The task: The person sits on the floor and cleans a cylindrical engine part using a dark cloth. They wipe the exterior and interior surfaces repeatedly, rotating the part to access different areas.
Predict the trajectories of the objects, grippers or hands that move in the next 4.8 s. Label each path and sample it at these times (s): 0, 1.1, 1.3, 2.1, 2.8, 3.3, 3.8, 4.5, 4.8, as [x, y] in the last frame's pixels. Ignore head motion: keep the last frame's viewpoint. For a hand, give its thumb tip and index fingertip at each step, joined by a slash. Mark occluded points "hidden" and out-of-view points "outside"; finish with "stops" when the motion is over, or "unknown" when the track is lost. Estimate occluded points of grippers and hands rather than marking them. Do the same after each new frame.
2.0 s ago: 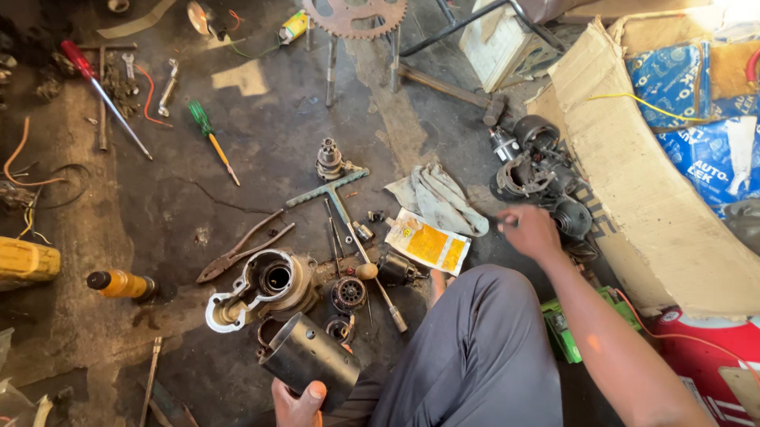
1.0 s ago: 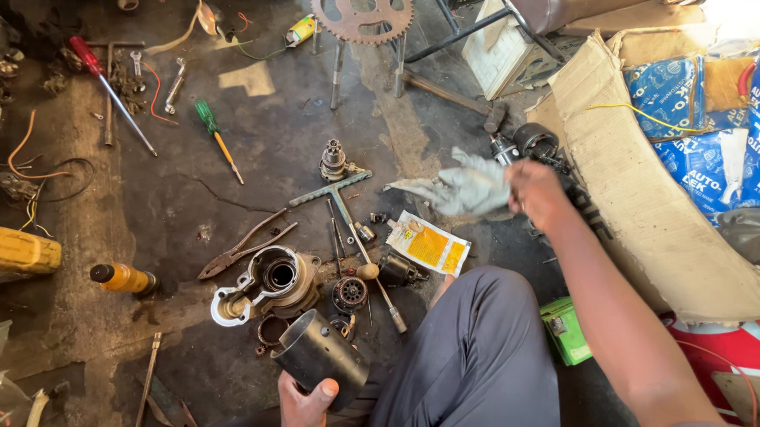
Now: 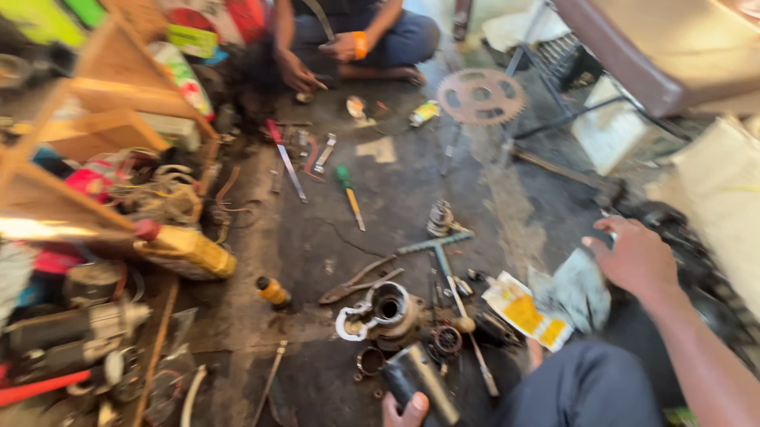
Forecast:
black cylindrical metal housing: [420, 387] [436, 405] [427, 407] [424, 396] [420, 401] [436, 417] [406, 407] [409, 412] [390, 395]
light blue-grey rag: [575, 292] [554, 291] stops
dark cloth: hidden hidden hidden [374, 188] [530, 282] [503, 371] [521, 397] outside outside
left hand: [419, 399]/[419, 370] [402, 418]/[435, 388] [395, 418]/[429, 389] [380, 411]/[411, 380] [392, 414]/[426, 381] outside/[437, 373] outside/[413, 372] outside/[432, 381] [358, 414]/[412, 374]
right hand: [587, 241]/[599, 225] [363, 214]/[343, 164] [411, 214]/[398, 187] [386, 204]/[387, 189] [549, 276]/[545, 262] [511, 360]/[501, 335] [577, 392]/[560, 358] [509, 419]/outside [529, 409]/[500, 414]

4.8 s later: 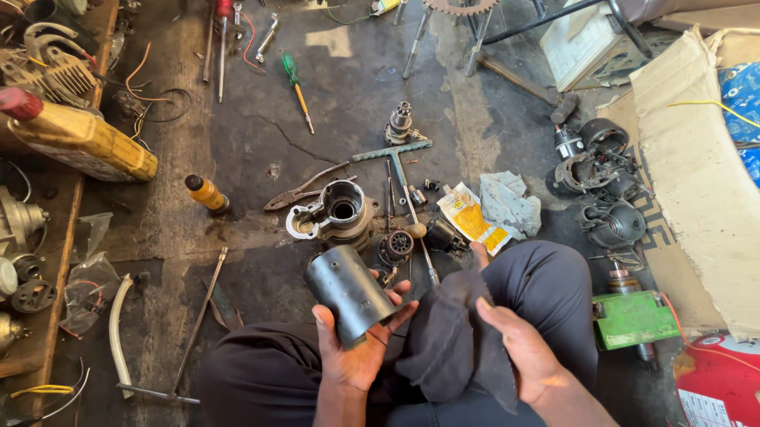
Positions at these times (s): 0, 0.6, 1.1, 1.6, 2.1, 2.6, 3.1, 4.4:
black cylindrical metal housing: [350, 294] [353, 294] [360, 295] [356, 295] [369, 295] [363, 291] [376, 295] [365, 275]
dark cloth: [457, 339] [453, 328] [455, 332] [433, 293] [419, 312] [457, 306] [431, 264] [422, 266]
left hand: [315, 312]/[374, 275] [314, 308]/[376, 277] [323, 304]/[385, 283] [343, 300]/[368, 284] [364, 294]/[370, 287] [345, 299]/[371, 279] [363, 302]/[383, 286] [330, 265]/[357, 259]
right hand: [486, 305]/[457, 312] [475, 287]/[458, 283] [478, 281]/[460, 300] [442, 328]/[433, 292] [431, 348]/[404, 318] [478, 299]/[465, 268] [434, 300]/[439, 240] [421, 308]/[401, 288]

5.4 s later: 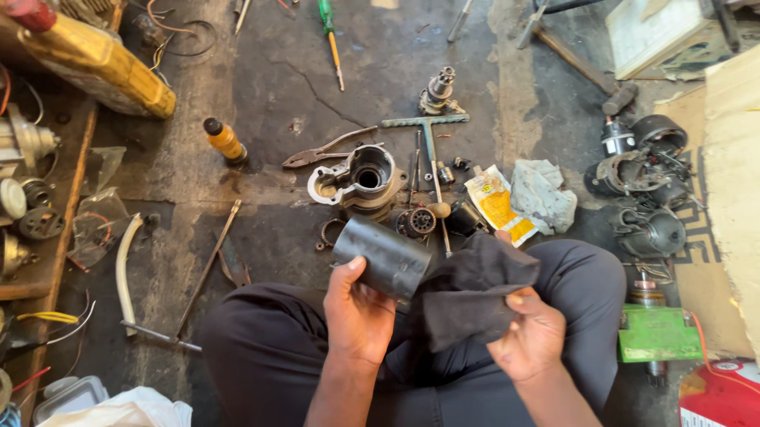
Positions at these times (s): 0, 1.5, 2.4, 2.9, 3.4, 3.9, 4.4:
black cylindrical metal housing: [382, 259] [377, 266] [360, 261] [369, 264] [366, 262] [375, 268] [376, 269]
dark cloth: [473, 289] [453, 297] [448, 295] [438, 239] [423, 311] [433, 266] [425, 260]
left hand: [352, 258]/[364, 242] [353, 255]/[366, 240] [340, 259]/[350, 240] [361, 257]/[357, 246] [351, 257]/[359, 246] [363, 258]/[365, 251] [369, 257]/[371, 249]
right hand: [512, 304]/[497, 247] [474, 294]/[478, 282] [484, 288]/[484, 275] [417, 285]/[407, 261] [451, 294]/[437, 272] [433, 273]/[436, 243] [429, 273]/[424, 254]

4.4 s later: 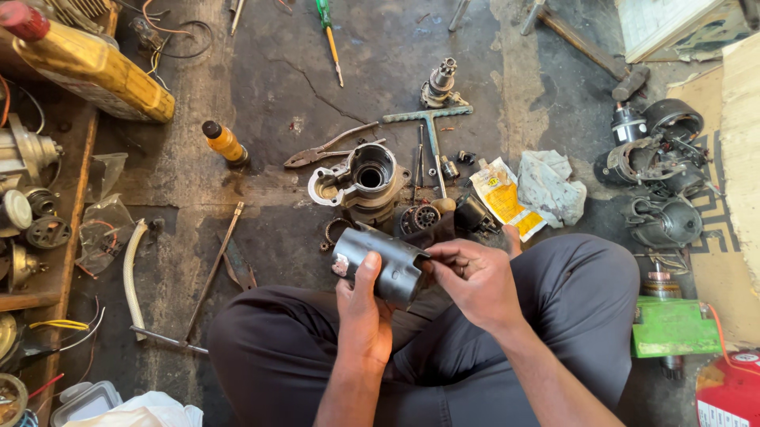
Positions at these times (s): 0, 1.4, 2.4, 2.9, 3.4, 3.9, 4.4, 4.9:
black cylindrical metal housing: [379, 266] [345, 261] [350, 264] [343, 267] [352, 268] [360, 275] [368, 274] [357, 274]
dark cloth: [430, 255] [404, 266] [447, 317] [441, 313] [476, 266] [428, 326] [416, 323] [451, 332]
left hand: [371, 254]/[374, 245] [333, 254]/[333, 241] [318, 261]/[344, 235] [305, 263]/[344, 236] [309, 262]/[351, 240] [311, 279]/[373, 238] [332, 288]/[377, 238] [324, 290]/[363, 224]
right hand: [434, 268]/[428, 249] [405, 298]/[399, 272] [496, 335]/[443, 292] [480, 358]/[456, 325] [483, 297]/[484, 293] [457, 352]/[446, 338] [412, 369]/[390, 327] [499, 335]/[456, 300]

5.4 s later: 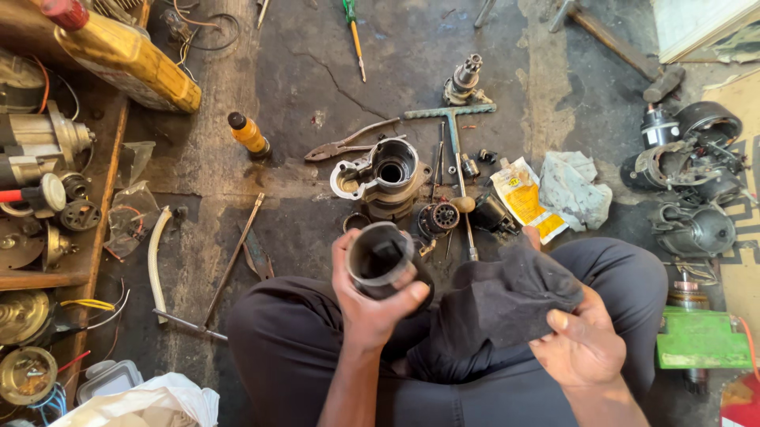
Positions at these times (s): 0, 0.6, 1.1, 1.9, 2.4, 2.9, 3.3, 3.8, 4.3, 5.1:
black cylindrical metal housing: [389, 270] [438, 285] [430, 286] [445, 299] [431, 287] [439, 293] [439, 290] [410, 282] [419, 290] [418, 280]
dark cloth: [505, 302] [505, 309] [472, 284] [487, 287] [516, 330] [472, 344] [474, 352] [504, 331] [490, 323] [508, 297]
left hand: [421, 287]/[377, 231] [452, 307]/[427, 257] [438, 309]/[434, 260] [442, 319]/[447, 271] [440, 303]/[419, 257] [429, 302]/[438, 263] [433, 302]/[437, 263] [435, 290]/[393, 252] [441, 304]/[409, 263] [431, 294]/[410, 250]
right hand: [569, 322]/[532, 264] [527, 304]/[525, 271] [489, 302]/[467, 283] [514, 330]/[482, 307] [583, 333]/[546, 278] [497, 330]/[464, 299] [494, 350]/[457, 313] [559, 329]/[520, 291] [546, 344]/[532, 317] [549, 288]/[541, 263]

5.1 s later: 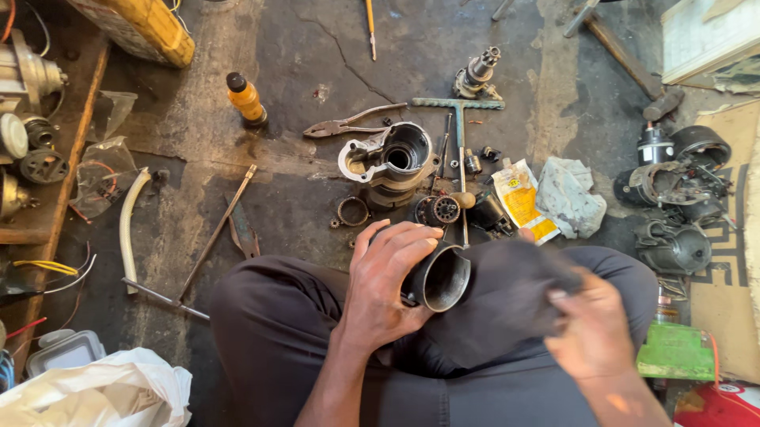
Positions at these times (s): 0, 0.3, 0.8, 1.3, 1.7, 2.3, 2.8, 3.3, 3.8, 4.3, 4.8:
black cylindrical metal housing: [435, 275] [439, 274] [465, 300] [466, 296] [477, 325] [483, 333] [481, 342] [477, 340] [463, 326] [458, 305] [464, 315]
dark cloth: [505, 299] [527, 310] [551, 307] [559, 304] [568, 300] [576, 296] [523, 307] [499, 290] [554, 307] [549, 295] [511, 310]
left hand: [443, 291]/[434, 243] [454, 313]/[442, 231] [461, 312]/[474, 258] [480, 312]/[469, 256] [472, 365]/[497, 288] [458, 338]/[510, 283] [468, 381]/[501, 315] [471, 388]/[489, 292] [456, 376]/[467, 295] [462, 320]/[480, 265] [464, 361]/[482, 290]
right hand: [546, 293]/[540, 268] [592, 319]/[583, 296] [606, 322]/[601, 294] [614, 322]/[605, 296] [618, 322]/[611, 298] [632, 323]/[621, 300] [585, 345]/[535, 320] [537, 345]/[494, 321] [599, 310]/[553, 284] [596, 294]/[553, 260] [570, 331]/[516, 310]

